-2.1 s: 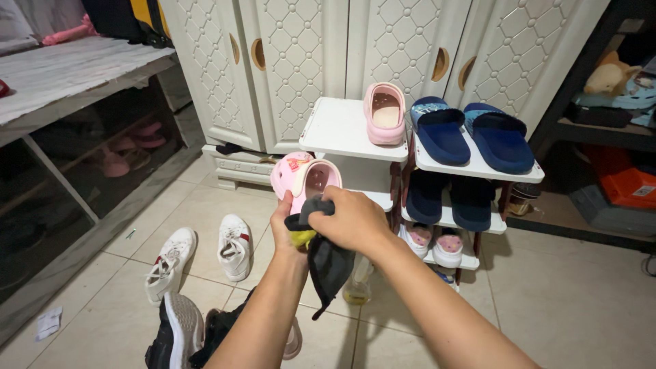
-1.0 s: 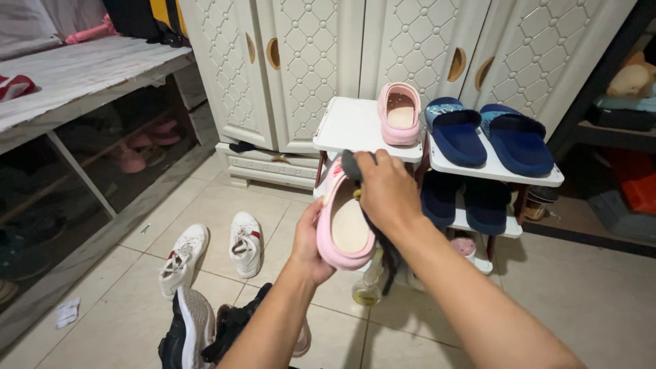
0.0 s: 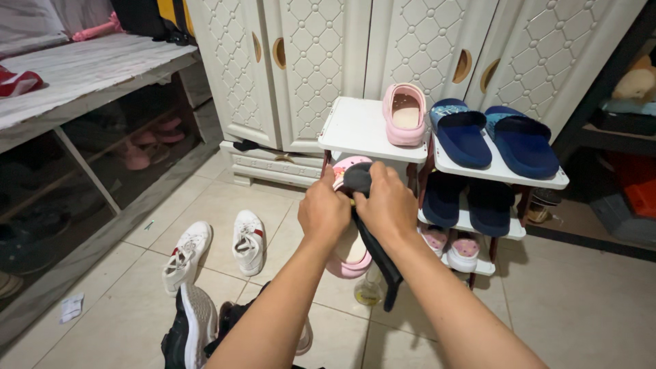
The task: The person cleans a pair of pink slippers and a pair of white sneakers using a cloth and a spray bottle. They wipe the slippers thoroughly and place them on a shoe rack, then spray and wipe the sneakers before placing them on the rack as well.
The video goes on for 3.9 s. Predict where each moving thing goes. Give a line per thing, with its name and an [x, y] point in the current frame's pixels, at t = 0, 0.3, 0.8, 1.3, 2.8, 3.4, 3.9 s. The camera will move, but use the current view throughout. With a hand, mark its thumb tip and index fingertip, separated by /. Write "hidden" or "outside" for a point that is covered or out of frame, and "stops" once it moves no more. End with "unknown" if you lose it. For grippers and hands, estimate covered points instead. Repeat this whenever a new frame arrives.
pink clog slipper: [350, 220] [346, 217] [336, 217] [344, 236] [352, 234] [345, 208] [318, 197]
dark grey and yellow cloth: [369, 231] [365, 226] [386, 205] [387, 226] [397, 213] [372, 211] [354, 238]
left hand: [337, 194]/[329, 166] [325, 198]/[316, 174] [317, 206]/[318, 173] [332, 223]/[348, 189] [333, 228]/[347, 196] [328, 200]/[325, 169] [299, 191]/[285, 166]
right hand: [356, 195]/[374, 176] [355, 197]/[368, 172] [393, 178]/[390, 171] [379, 188]/[381, 168] [402, 168]/[412, 170] [380, 174]/[370, 174] [343, 209]/[344, 176]

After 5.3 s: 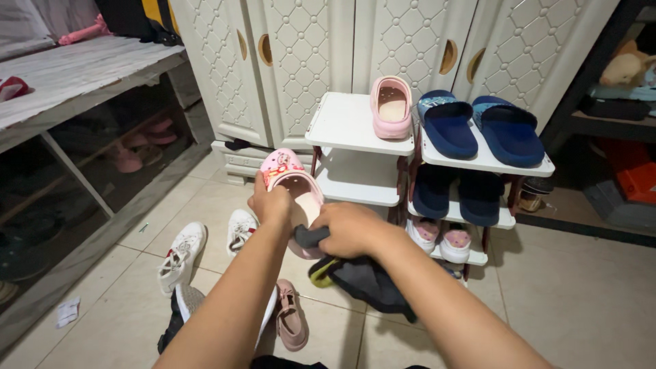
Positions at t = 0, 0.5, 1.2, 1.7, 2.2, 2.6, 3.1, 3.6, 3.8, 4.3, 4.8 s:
pink clog slipper: [294, 197] [293, 205] [328, 210] [328, 199] [302, 189] [298, 190] [326, 212] [330, 243] [326, 257] [320, 241] [295, 206]
dark grey and yellow cloth: [357, 275] [348, 222] [350, 233] [356, 225] [354, 242] [339, 250] [352, 232] [380, 216] [396, 224] [350, 217] [341, 252]
left hand: [279, 196]/[260, 172] [276, 192]/[250, 171] [323, 197]/[298, 179] [321, 188]/[297, 167] [296, 197]/[267, 181] [286, 199]/[261, 176] [320, 214]/[321, 196] [325, 225]/[340, 204] [316, 242]/[347, 207] [308, 211]/[315, 189] [272, 199]/[267, 172]
right hand: [325, 246]/[315, 238] [333, 182]/[335, 166] [343, 205]/[336, 166] [345, 193]/[350, 162] [337, 209]/[355, 186] [338, 205]/[344, 200] [365, 169]/[346, 190] [383, 160]/[401, 163] [371, 177]/[374, 181] [336, 181]/[343, 178] [337, 215]/[336, 213]

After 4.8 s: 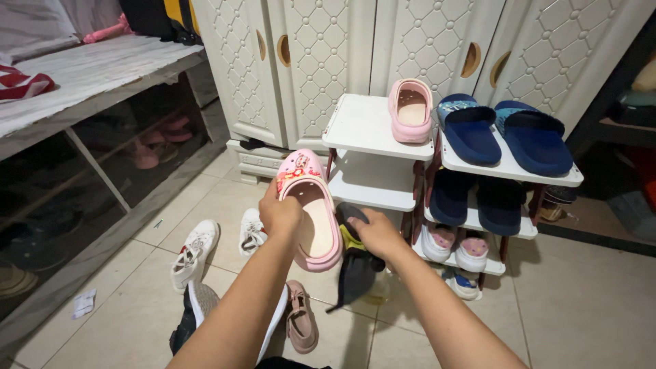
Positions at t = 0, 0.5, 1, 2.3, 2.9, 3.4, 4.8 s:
pink clog slipper: [310, 209] [319, 210] [354, 185] [386, 106] [381, 105] [379, 108] [384, 99]
dark grey and yellow cloth: [356, 258] [344, 327] [344, 327] [344, 327] [344, 327] hidden hidden
left hand: [287, 202]/[282, 174] [307, 198]/[282, 176] [338, 179]/[336, 167] [366, 103]/[350, 89] [359, 103]/[348, 89] [360, 106]/[348, 98] [365, 98]/[355, 89]
right hand: [351, 220]/[350, 216] [329, 206]/[350, 187] [369, 173]/[377, 170] [406, 97]/[424, 109] [398, 95]/[418, 113] [395, 97]/[409, 110] [397, 89]/[411, 101]

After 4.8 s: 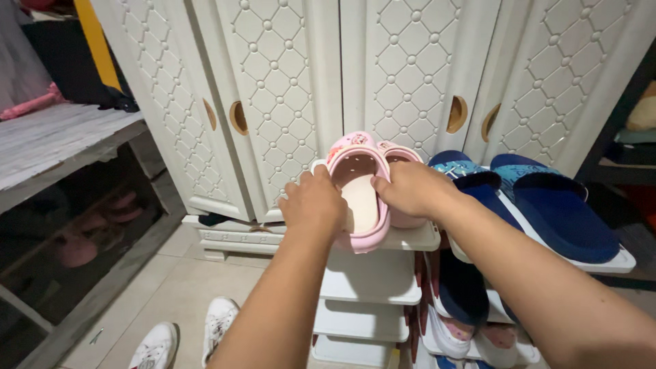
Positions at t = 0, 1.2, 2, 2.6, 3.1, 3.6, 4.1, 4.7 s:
pink clog slipper: [359, 191] [343, 190] stops
pink clog slipper: [404, 176] [404, 176] [404, 176] [404, 176] [396, 181] [396, 181] [395, 186] [390, 191]
left hand: [336, 192]/[322, 179] [323, 200]/[311, 180] [331, 198]/[319, 178] [333, 189]/[323, 179] [331, 191]/[322, 179] [328, 186]/[321, 175] [328, 186]/[323, 174] [325, 182]/[323, 174]
right hand: [373, 180]/[390, 187] [357, 185]/[371, 184] [360, 183]/[376, 176] [360, 184]/[378, 182] [372, 175]/[375, 168] [376, 175]/[376, 145] [374, 178]/[375, 147] [376, 186]/[377, 143]

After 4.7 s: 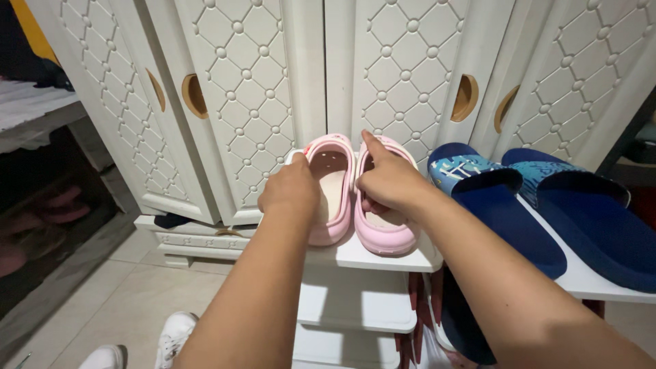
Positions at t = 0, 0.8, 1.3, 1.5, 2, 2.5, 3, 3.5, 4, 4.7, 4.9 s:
pink clog slipper: [329, 189] [327, 189] [331, 189] [332, 187] [332, 188] [332, 186] [322, 187] [318, 185] [321, 181] [318, 181] [323, 183]
pink clog slipper: [386, 195] [385, 193] [384, 190] [384, 188] [384, 188] [383, 187] [376, 187] [374, 184] [377, 183] [377, 179] [383, 181]
left hand: [302, 180]/[300, 171] [307, 191]/[285, 151] [320, 175]/[304, 150] [313, 173]/[312, 153] [315, 174]/[312, 152] [314, 174]/[310, 150] [297, 181]/[300, 150] [295, 179]/[299, 151] [318, 178]/[307, 168] [329, 192]/[311, 173] [329, 194]/[320, 179]
right hand: [365, 185]/[366, 132] [359, 176]/[379, 141] [358, 174]/[364, 173] [357, 173]/[364, 171] [361, 174]/[365, 170] [359, 173]/[363, 167] [349, 173]/[352, 165] [343, 174]/[350, 163] [351, 170]/[358, 164] [351, 167]/[360, 152] [356, 171]/[366, 158]

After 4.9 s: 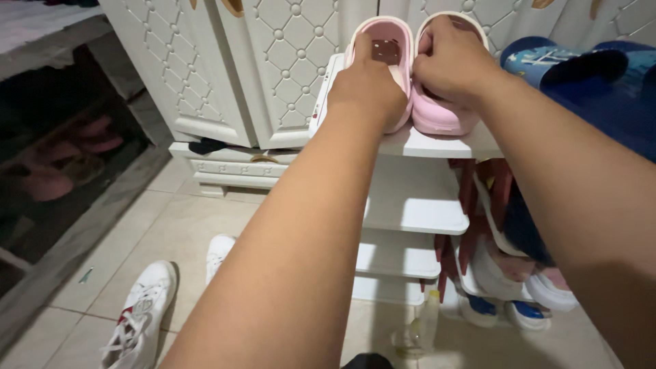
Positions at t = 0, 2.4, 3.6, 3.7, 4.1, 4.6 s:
left hand: [392, 83]/[378, 72] [241, 214]/[218, 191] [153, 316]/[132, 295] [154, 317]/[132, 297] [182, 317]/[162, 297] [214, 330]/[199, 302]

